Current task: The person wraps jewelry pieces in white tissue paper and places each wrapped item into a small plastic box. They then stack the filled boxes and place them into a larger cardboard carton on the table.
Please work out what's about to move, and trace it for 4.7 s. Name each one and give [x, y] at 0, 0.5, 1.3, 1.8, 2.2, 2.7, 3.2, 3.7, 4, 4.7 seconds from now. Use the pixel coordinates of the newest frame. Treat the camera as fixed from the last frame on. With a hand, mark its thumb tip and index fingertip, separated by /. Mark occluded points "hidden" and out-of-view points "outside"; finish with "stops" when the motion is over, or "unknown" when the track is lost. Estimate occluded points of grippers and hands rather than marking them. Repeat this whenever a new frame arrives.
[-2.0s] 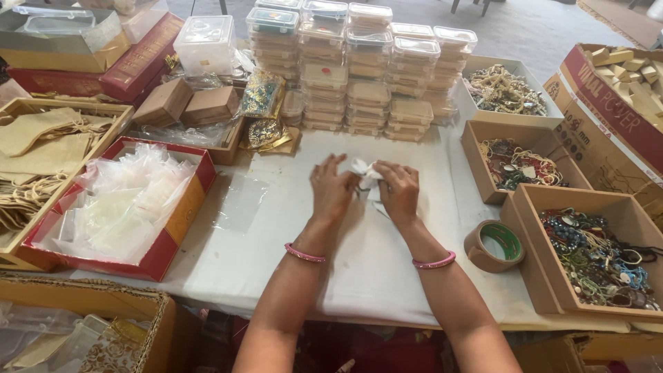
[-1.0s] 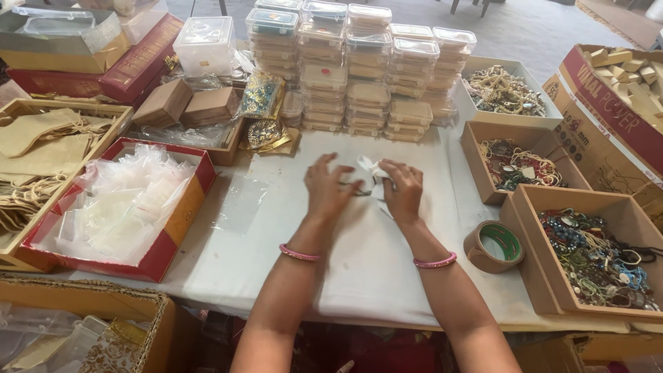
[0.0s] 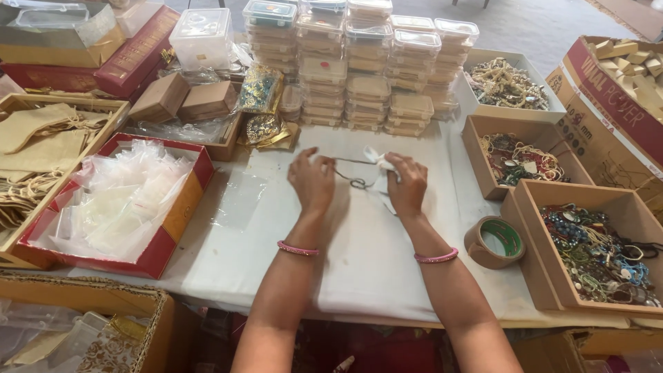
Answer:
thin dark beaded necklace: [354, 176] [360, 186] [358, 173] [372, 175] [365, 178] [345, 179] [362, 177] [366, 179] [355, 188] [370, 185]
white wiping cloth: [384, 174] [370, 179] [392, 170] [414, 176] [419, 175] [389, 179] [402, 169] [430, 182] [389, 169] [424, 173]
left hand: [334, 163]/[331, 163] [362, 180]/[359, 175] [338, 164]/[341, 163] [333, 180]/[323, 177] [317, 175]/[311, 173] [317, 177]/[312, 175] [343, 179]/[347, 176] [336, 181]/[330, 181] [346, 185]/[337, 181] [344, 188]/[341, 186]
right hand: [390, 170]/[387, 157] [379, 177]/[371, 165] [400, 166]/[398, 154] [422, 163]/[421, 153] [420, 167]/[428, 156] [382, 189]/[361, 178] [390, 173]/[380, 156] [408, 178]/[402, 178] [372, 179]/[368, 165] [406, 179]/[398, 162]

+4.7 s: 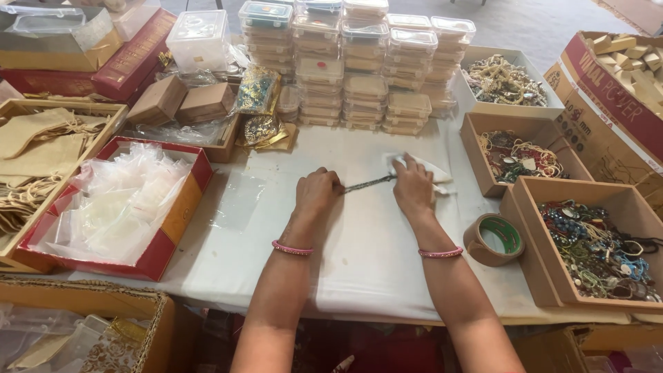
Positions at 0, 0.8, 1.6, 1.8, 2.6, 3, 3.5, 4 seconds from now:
thin dark beaded necklace: [367, 184] [364, 182] [364, 186] [367, 187] [365, 179] [358, 177] [353, 185] [360, 181]
white wiping cloth: [421, 171] [429, 176] [438, 176] [405, 171] [402, 167] [420, 174] [387, 166] [419, 170]
left hand: [341, 188]/[337, 186] [327, 181]/[325, 177] [327, 184]/[324, 175] [351, 191]/[354, 188] [352, 184]/[350, 170] [340, 181]/[330, 180] [336, 182]/[328, 182] [334, 181]/[328, 181]
right hand: [402, 178]/[394, 161] [406, 173]/[399, 168] [408, 175]/[405, 176] [388, 176]/[379, 173] [387, 174]/[376, 169] [396, 179]/[386, 180] [385, 179]/[366, 163] [388, 175]/[388, 165]

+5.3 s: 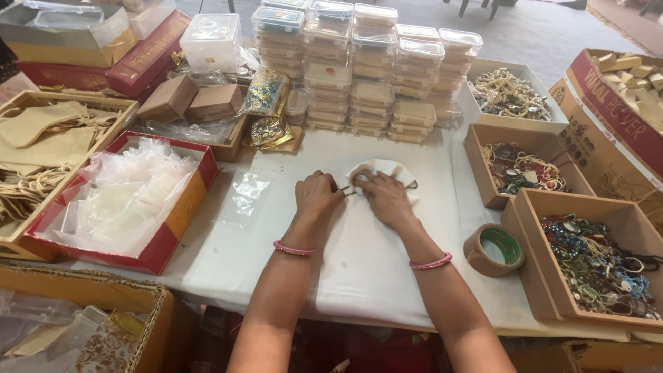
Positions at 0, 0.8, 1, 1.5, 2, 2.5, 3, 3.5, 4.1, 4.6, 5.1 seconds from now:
thin dark beaded necklace: [354, 190] [393, 184] [356, 184] [356, 191] [360, 184] [358, 184] [359, 185] [360, 185] [362, 177] [355, 178] [362, 205]
left hand: [340, 193]/[336, 190] [346, 179]/[345, 173] [343, 177]/[346, 172] [348, 178]/[344, 179] [341, 168]/[341, 173] [353, 170]/[347, 175] [362, 189]/[360, 180] [341, 169]/[335, 161] [338, 168]/[332, 161] [342, 165]/[338, 166] [365, 191]/[364, 175]
right hand: [364, 193]/[352, 182] [357, 192]/[357, 186] [370, 189]/[367, 185] [374, 178]/[381, 167] [385, 181]/[387, 166] [375, 185]/[370, 173] [374, 187]/[368, 172] [390, 179]/[385, 166] [391, 178]/[383, 165] [384, 179]/[376, 167] [377, 185]/[368, 174]

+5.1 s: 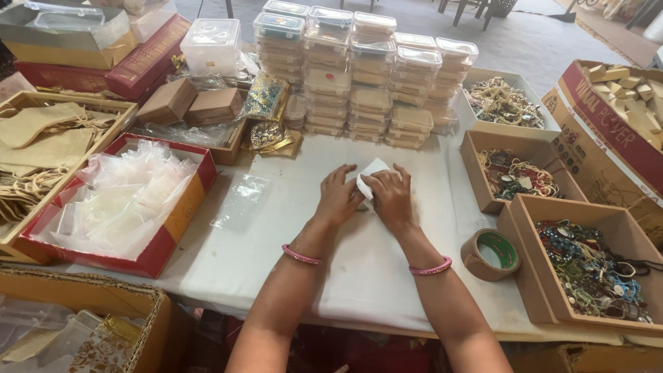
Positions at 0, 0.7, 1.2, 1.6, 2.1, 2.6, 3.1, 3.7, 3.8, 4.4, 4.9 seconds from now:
thin dark beaded necklace: [360, 207] [354, 208] [351, 186] [359, 187] [354, 176] [353, 204] [355, 185] [358, 192] [355, 191] [368, 176] [337, 191]
white wiping cloth: [372, 179] [369, 186] [384, 185] [381, 179] [392, 184] [377, 183] [374, 181] [385, 180] [372, 181] [412, 175] [378, 186]
left hand: [364, 194]/[363, 178] [354, 187]/[362, 190] [332, 161]/[333, 179] [353, 184]/[349, 175] [322, 163]/[318, 162] [355, 181]/[350, 179] [359, 187]/[355, 176] [349, 176]/[340, 165] [363, 191]/[360, 178] [333, 168]/[330, 172] [335, 186]/[329, 187]
right hand: [376, 187]/[367, 176] [369, 191]/[366, 181] [385, 184]/[378, 171] [385, 183]/[380, 171] [399, 180]/[393, 167] [377, 185]/[370, 175] [379, 186]/[372, 177] [393, 183]/[387, 170] [377, 187]/[371, 177] [418, 178]/[415, 162] [346, 204]/[340, 191]

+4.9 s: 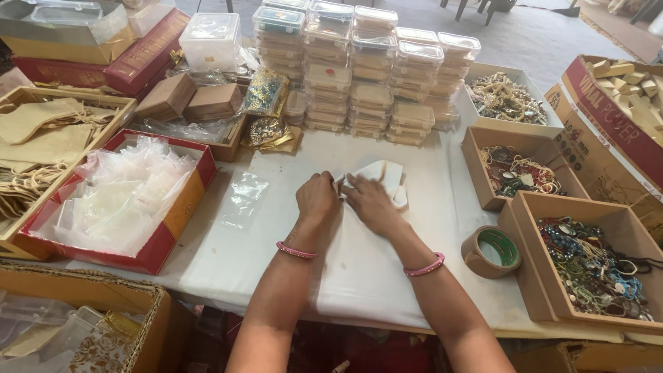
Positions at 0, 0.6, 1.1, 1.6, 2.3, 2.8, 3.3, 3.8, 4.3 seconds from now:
thin dark beaded necklace: [339, 188] [360, 186] [374, 184] [348, 187] [353, 183] [335, 183] [356, 182] [375, 188] [379, 188]
white wiping cloth: [380, 182] [408, 176] [434, 188] [388, 182] [402, 180] [371, 183] [429, 186] [439, 192] [431, 190]
left hand: [337, 182]/[331, 183] [335, 185]/[331, 182] [341, 178]/[340, 174] [318, 181]/[320, 182] [325, 179]/[321, 177] [323, 182]/[322, 178] [310, 179]/[311, 173] [344, 190]/[347, 190] [356, 196]/[359, 197]
right hand: [348, 201]/[342, 187] [397, 174]/[387, 162] [417, 188]/[411, 179] [383, 188]/[373, 186] [396, 186]/[388, 181] [351, 196]/[344, 182] [411, 183]/[407, 173] [413, 186]/[410, 186] [409, 184]/[400, 179]

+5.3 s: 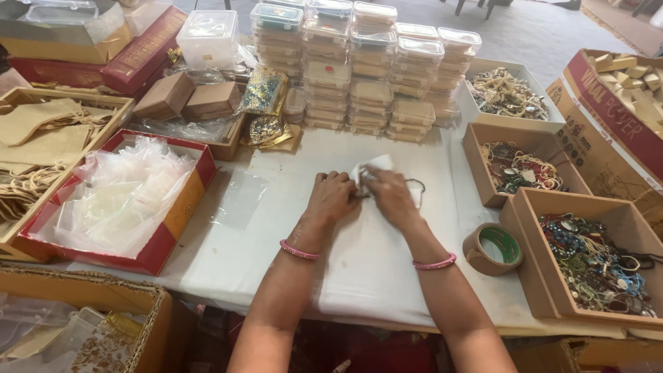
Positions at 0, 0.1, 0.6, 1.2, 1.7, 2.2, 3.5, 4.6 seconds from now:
thin dark beaded necklace: [399, 186] [398, 183] [368, 190] [372, 187] [360, 184] [354, 185] [356, 187] [359, 199]
white wiping cloth: [385, 178] [385, 181] [398, 165] [432, 177] [451, 187] stops
left hand: [358, 200]/[353, 193] [349, 192]/[346, 189] [342, 189]/[338, 183] [329, 184]/[326, 179] [347, 172]/[353, 163] [343, 159]/[351, 157] [350, 173]/[357, 169] [355, 177]/[356, 191]
right hand: [375, 184]/[365, 179] [375, 190]/[361, 184] [394, 174]/[385, 165] [421, 181]/[414, 171] [357, 192]/[358, 167] [361, 198]/[359, 192] [360, 191]/[360, 175] [364, 179]/[369, 177]

